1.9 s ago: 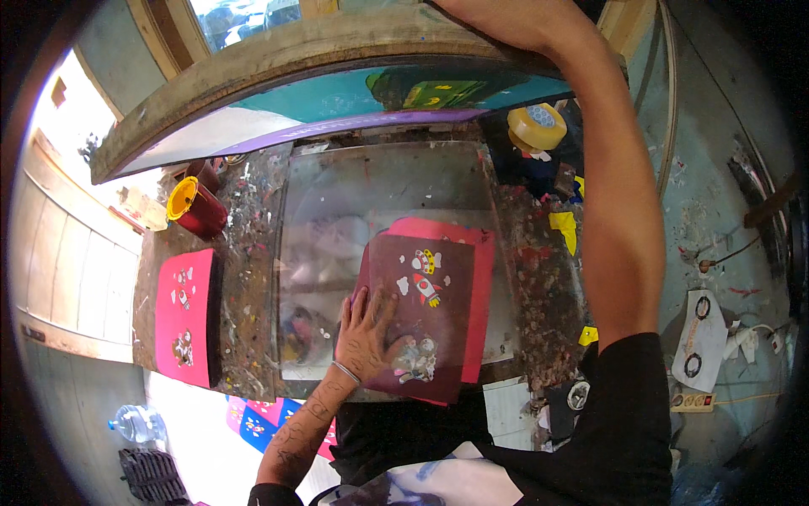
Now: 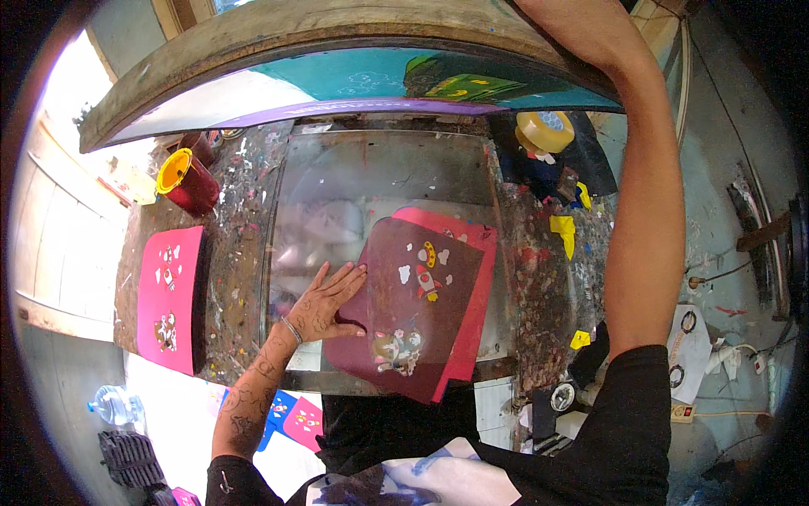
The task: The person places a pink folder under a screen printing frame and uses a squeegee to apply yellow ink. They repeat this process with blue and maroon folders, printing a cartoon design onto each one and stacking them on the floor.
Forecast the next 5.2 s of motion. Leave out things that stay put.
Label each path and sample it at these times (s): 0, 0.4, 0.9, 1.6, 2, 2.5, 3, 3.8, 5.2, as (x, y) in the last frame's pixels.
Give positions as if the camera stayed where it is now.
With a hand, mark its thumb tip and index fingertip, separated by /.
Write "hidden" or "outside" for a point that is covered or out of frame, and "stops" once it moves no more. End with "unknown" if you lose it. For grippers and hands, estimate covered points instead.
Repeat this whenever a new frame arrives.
wooden screen printing frame: (354, 70) (348, 73) (352, 79) (342, 97) (354, 238) stops
small squeegee: hidden hidden hidden hidden (437, 320) (437, 312) (433, 271) (430, 205) (458, 195)
maroon folder: (407, 310) (406, 310) (404, 336) (400, 379) stops
right hand: outside/(536, 15) outside/(538, 13) outside/(538, 16) (458, 33)/(522, 61) (444, 333)/(450, 309) (446, 313)/(439, 296) (433, 284)/(437, 266) (431, 218)/(436, 202) (455, 206)/(469, 196)

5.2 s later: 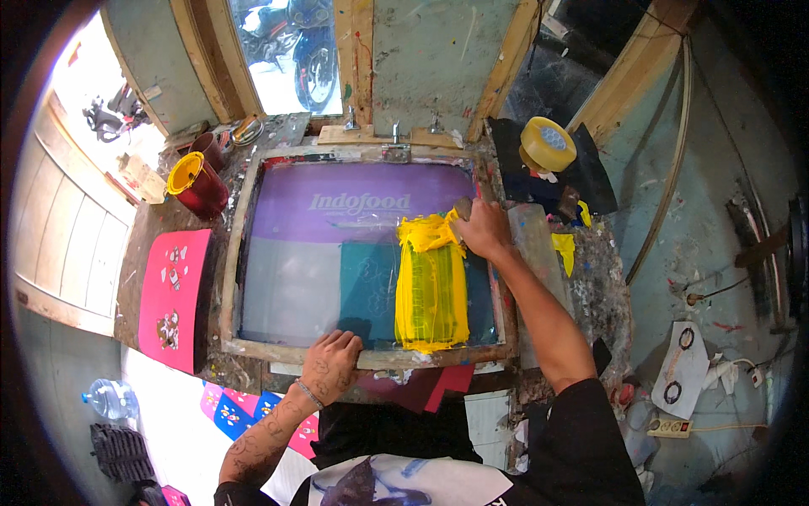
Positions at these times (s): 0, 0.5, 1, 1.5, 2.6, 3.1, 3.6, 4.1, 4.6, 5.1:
wooden screen printing frame: (364, 253) (368, 253) (367, 251) (367, 254) (306, 132) (350, 101) (379, 83) (399, 73) (415, 92) (359, 101)
small squeegee: (461, 211) (417, 213) (435, 213) (432, 334) (528, 98) hidden hidden hidden hidden hidden
maroon folder: (398, 388) (398, 388) (398, 388) (398, 388) (326, 342) (277, 423) (266, 440) (270, 450) stops
pink folder: (446, 385) (446, 385) (446, 385) (446, 385) (446, 385) (446, 385) (446, 385) (446, 385) (446, 385) (422, 318)
left hand: (362, 373)/(357, 350) (364, 373)/(356, 350) (364, 372)/(355, 349) (363, 371)/(354, 349) (287, 394)/(272, 377) (275, 466)/(272, 456) (268, 459)/(266, 458) (293, 463)/(305, 469) (278, 418)/(273, 415) (385, 358)/(382, 309)
right hand: (458, 222)/(472, 213) (421, 220)/(416, 208) (437, 222)/(435, 208) (443, 335)/(439, 327) (498, 60)/(526, 84) unknown

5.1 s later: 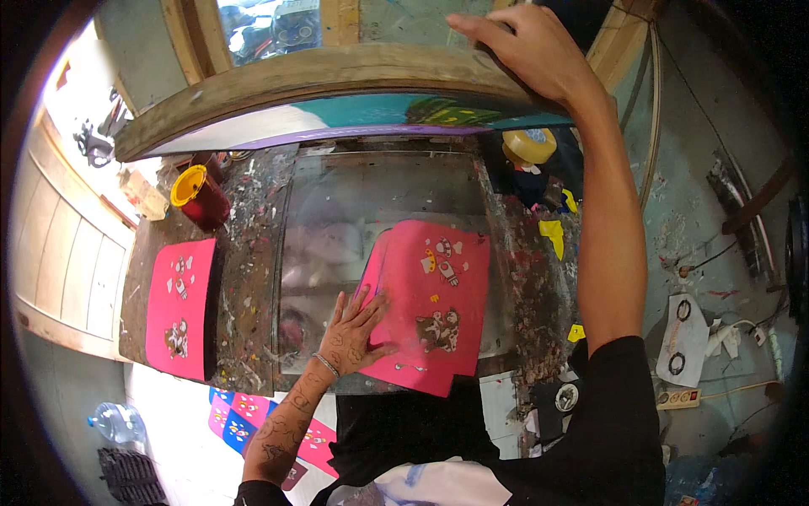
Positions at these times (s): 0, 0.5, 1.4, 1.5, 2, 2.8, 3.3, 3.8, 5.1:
wooden screen printing frame: (360, 101) (394, 89) (374, 90) (373, 91) (375, 94) (370, 98) (361, 109) (366, 242) (367, 249)
small squeegee: hidden hidden hidden hidden hidden hidden hidden (443, 310) (435, 290)
clear plastic sheet: (436, 291) (436, 291) (436, 291) (436, 291) (436, 291) (436, 291) (517, 267) (490, 281) (490, 281)
pink folder: (426, 304) (417, 305) (415, 308) (415, 308) (415, 307) (414, 308) (419, 368) stops
left hand: (393, 349)/(387, 301) (372, 361)/(367, 307) (369, 360)/(363, 306) (369, 357)/(363, 305) (369, 356)/(360, 300) (369, 356)/(360, 299) (529, 314)/(522, 253) (377, 358)/(369, 332) (382, 364)/(371, 343)
right hand: (455, 28)/(490, 44) (453, 3)/(516, 43) (450, 3)/(509, 42) (450, 4)/(510, 43) (452, 6)/(512, 44) (453, 7)/(513, 47) (446, 33)/(508, 73) (450, 324)/(452, 300) (443, 292)/(440, 284)

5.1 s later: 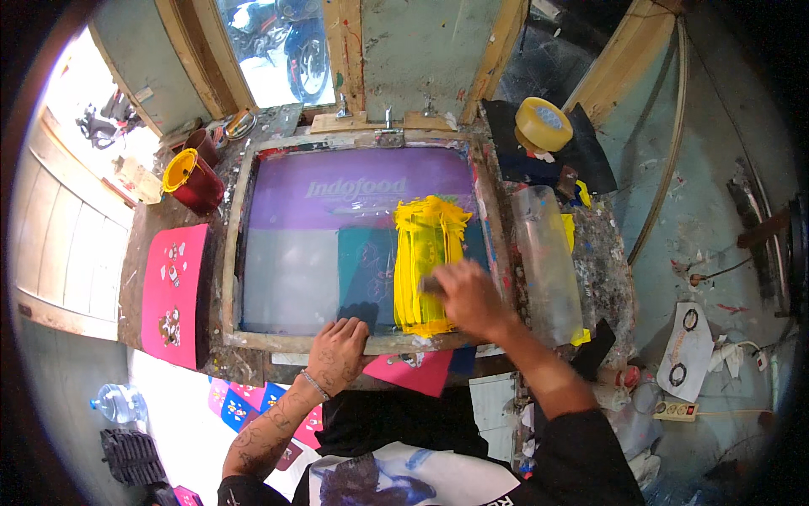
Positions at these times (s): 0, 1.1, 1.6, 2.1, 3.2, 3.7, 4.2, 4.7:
wooden screen printing frame: (363, 238) (294, 144) (382, 87) (420, 56) (327, 109) (393, 74) (407, 70) (372, 67)
small squeegee: (434, 285) (511, 84) hidden hidden hidden hidden hidden hidden
clear plastic sheet: (547, 263) (547, 263) (547, 263) (547, 263) (547, 263) (547, 263) (547, 263) (467, 252)
pink folder: (411, 372) (343, 325) (317, 359) (292, 450) stops
blue folder: (463, 361) (463, 361) (463, 361) (463, 361) (463, 361) (408, 294) (406, 302) (392, 295)
left hand: (374, 359)/(363, 337) (308, 383)/(301, 356) (299, 411)/(298, 400) (303, 469)/(302, 467) (334, 374)/(327, 362) (395, 344)/(395, 291) (401, 353)/(396, 299) (459, 347)/(463, 317)
right hand: (441, 287)/(439, 278) (480, 66)/(530, 89) (584, 54)/(576, 35) (587, 31)/(580, 19) (483, 35)/(516, 52) outside/(537, 27) outside/(539, 38) outside/(525, 22)

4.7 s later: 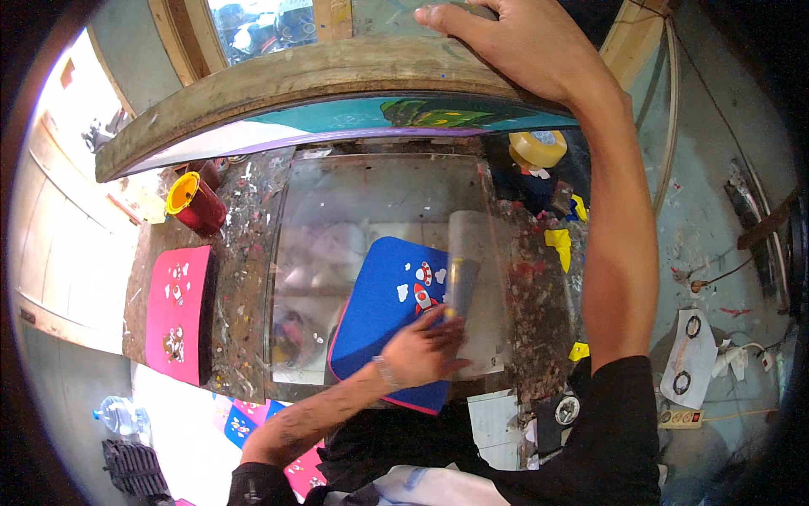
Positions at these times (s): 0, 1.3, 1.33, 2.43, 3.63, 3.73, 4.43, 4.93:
wooden screen printing frame: (354, 101) (337, 111) (340, 110) (337, 111) (359, 151) (357, 206) (357, 261) (362, 259)
small squeegee: hidden hidden hidden hidden (492, 89) (471, 188) (436, 327) (425, 217)
clear plastic sheet: (463, 272) (436, 306) stops
blue folder: (389, 316) (407, 322) (409, 322) (406, 322) (406, 389) stops
left hand: (456, 366)/(460, 337) (352, 362)/(350, 309) (353, 362)/(351, 308) (357, 367)/(351, 310) (457, 317)/(418, 224) (349, 304)/(309, 247) (368, 379)/(355, 358) (368, 378)/(356, 358)
right hand: (427, 7)/(501, 44) (431, 9)/(511, 46) (432, 9)/(512, 46) (430, 9)/(508, 46) (431, 102)/(490, 100) (434, 205)/(483, 180) (447, 329)/(445, 316) (434, 226)/(430, 216)

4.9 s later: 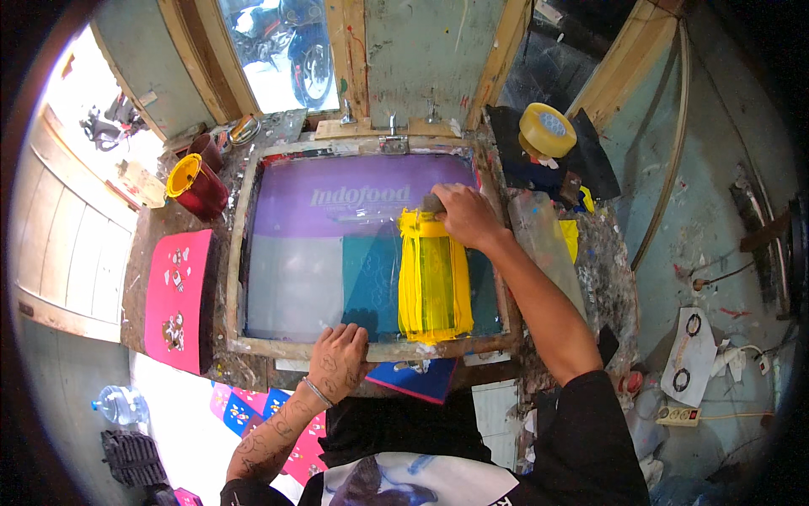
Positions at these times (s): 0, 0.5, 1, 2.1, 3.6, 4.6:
wooden screen printing frame: (369, 245) (372, 246) (349, 145) (383, 63) (388, 83) (366, 84)
small squeegee: (434, 204) (436, 330) (498, 77) hidden hidden hidden
clear plastic sheet: (544, 253) (544, 253) (544, 253) (544, 253) (463, 289) (443, 296)
blue folder: (415, 378) (415, 378) (404, 312) (287, 454) (315, 469) (315, 469)
pink folder: (398, 387) (398, 387) (398, 387) (398, 387) (414, 312) (416, 311)
left hand: (374, 367)/(362, 346) (372, 365)/(360, 346) (399, 365)/(391, 328) (313, 484)/(311, 481) (401, 341)/(399, 301) (367, 356)/(359, 300)
right hand: (443, 213)/(439, 203) (438, 337)/(445, 326) (449, 82)/(521, 93) (549, 23)/(557, 33) outside/(538, 34) outside/(538, 26)

